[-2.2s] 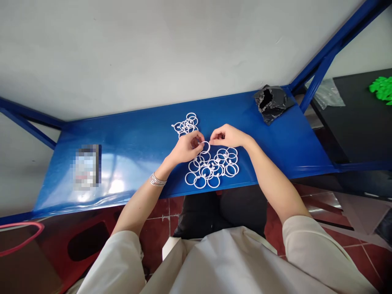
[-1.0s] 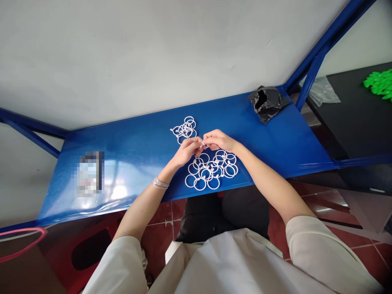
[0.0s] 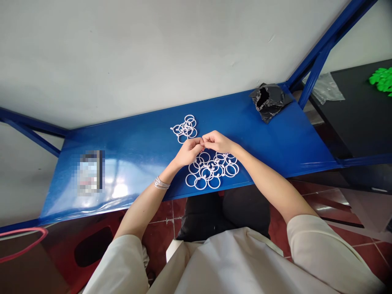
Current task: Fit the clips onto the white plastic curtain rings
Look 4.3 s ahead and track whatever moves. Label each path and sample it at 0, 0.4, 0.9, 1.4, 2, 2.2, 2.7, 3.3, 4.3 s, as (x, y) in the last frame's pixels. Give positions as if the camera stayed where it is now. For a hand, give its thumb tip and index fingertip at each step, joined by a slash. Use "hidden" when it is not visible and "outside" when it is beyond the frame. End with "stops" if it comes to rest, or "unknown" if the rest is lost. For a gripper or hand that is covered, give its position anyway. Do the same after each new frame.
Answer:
white plastic curtain ring with clip: (202, 145) (202, 146) hidden hidden hidden hidden hidden (204, 140) (198, 137)
left hand: (202, 147)/(200, 151) (202, 147)/(199, 152) (201, 145)/(197, 152) (202, 144)/(194, 150) (203, 144)/(200, 150) (202, 146)/(200, 150) (200, 150)/(197, 155) (204, 143)/(202, 151) (205, 137)/(196, 145)
right hand: (202, 145)/(211, 147) (200, 145)/(213, 146) (192, 145)/(211, 147) (191, 143)/(206, 149) (193, 143)/(213, 145) (192, 143)/(213, 144) (192, 152)/(215, 146) (196, 143)/(212, 143) (197, 134)/(204, 141)

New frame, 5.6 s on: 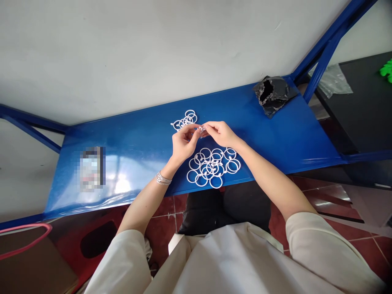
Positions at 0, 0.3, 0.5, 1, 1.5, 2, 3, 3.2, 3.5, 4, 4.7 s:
left hand: (201, 128)/(201, 129) (202, 129)/(202, 130) (204, 132)/(204, 130) (202, 133)/(204, 129) (202, 133)/(204, 131) (202, 133)/(204, 130) (205, 133)/(201, 125) (209, 133)/(207, 132) (209, 135)/(206, 132) (209, 137)/(206, 140) (211, 137)/(203, 136)

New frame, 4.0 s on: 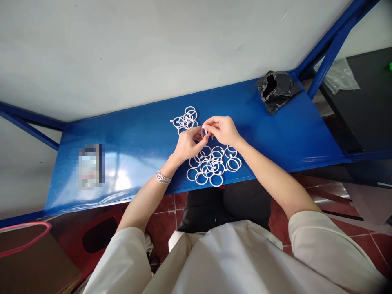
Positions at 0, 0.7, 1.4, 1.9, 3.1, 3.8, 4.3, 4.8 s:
white plastic curtain ring with clip: (204, 131) (203, 132) (197, 127) (198, 131) (197, 125) (187, 120) stops
white plastic curtain ring with clip: (206, 152) (206, 152) (206, 152) (206, 152) (206, 152) (206, 152) (208, 152) (205, 141)
left hand: (210, 134)/(206, 137) (212, 134)/(203, 133) (201, 132)/(199, 120) (199, 131)/(201, 133) (200, 130)/(199, 130) (189, 124)/(183, 118) (189, 126)/(185, 120) (190, 125)/(186, 120)
right hand: (201, 127)/(202, 128) (200, 126)/(204, 127) (200, 125)/(205, 126) (199, 128)/(200, 125) (199, 128)/(206, 126) (203, 160)/(202, 151) (205, 147)/(206, 150) (200, 139)/(201, 138)

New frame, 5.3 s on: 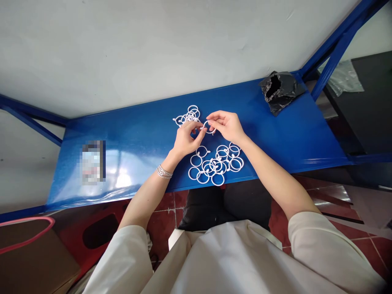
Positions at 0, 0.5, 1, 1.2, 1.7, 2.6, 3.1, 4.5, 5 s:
white plastic curtain ring with clip: (209, 127) (204, 129) (204, 130) (203, 131) (204, 133) (204, 132) (205, 129) stops
left hand: (205, 129)/(203, 130) (201, 125)/(204, 122) (200, 126)/(205, 123) (199, 128)/(205, 126) (198, 130)/(203, 129) (198, 129)/(200, 129) (201, 124)/(202, 123) (204, 132)/(208, 125) (205, 134)/(208, 123)
right hand: (204, 123)/(206, 120) (203, 131)/(207, 128) (203, 132)/(207, 128) (202, 134)/(206, 130) (199, 136)/(204, 133) (197, 133)/(203, 132) (199, 124)/(206, 126) (208, 127)/(211, 128) (208, 125)/(211, 126)

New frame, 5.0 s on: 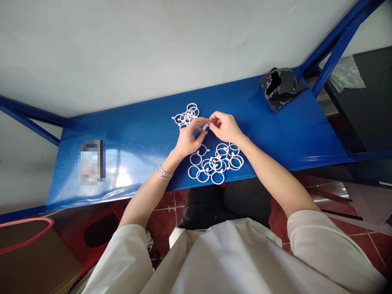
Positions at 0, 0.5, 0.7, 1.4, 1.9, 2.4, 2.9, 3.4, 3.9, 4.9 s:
white plastic curtain ring with clip: (205, 127) (206, 124) (206, 124) (201, 126) (202, 126) (202, 129) (200, 129) (204, 131) (202, 132) (188, 120)
left hand: (205, 132)/(208, 121) (206, 126)/(207, 120) (207, 126)/(209, 123) (204, 129)/(205, 121) (204, 131)/(205, 120) (207, 132)/(207, 122) (208, 132)/(205, 124) (209, 129)/(208, 133) (212, 132)/(207, 130) (193, 123)/(187, 114)
right hand: (208, 123)/(211, 124) (205, 125)/(209, 124) (206, 125)/(210, 124) (203, 128)/(208, 124) (202, 128)/(208, 124) (201, 129)/(206, 133) (201, 129)/(201, 130) (207, 127)/(210, 132) (206, 126)/(211, 131) (205, 148)/(208, 147)

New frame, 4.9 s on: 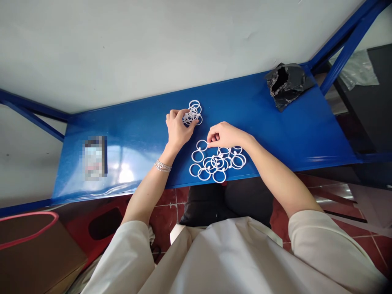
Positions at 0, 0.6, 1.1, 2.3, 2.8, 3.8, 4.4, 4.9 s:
white plastic curtain ring with clip: (202, 145) (205, 130) (203, 126) (206, 124) (205, 122) (203, 124) stops
left hand: (195, 121)/(189, 111) (196, 118)/(189, 111) (206, 123)/(206, 124) (209, 122)/(210, 129) (207, 121)/(209, 128) (200, 116)/(201, 130) (213, 127)/(207, 118) (212, 124)/(206, 119)
right hand: (207, 145)/(210, 145) (204, 126)/(207, 126) (205, 123)/(204, 119) (205, 122)/(204, 120) (202, 115)/(202, 123) (203, 122)/(199, 119) (206, 117)/(210, 119) (204, 117)/(207, 118)

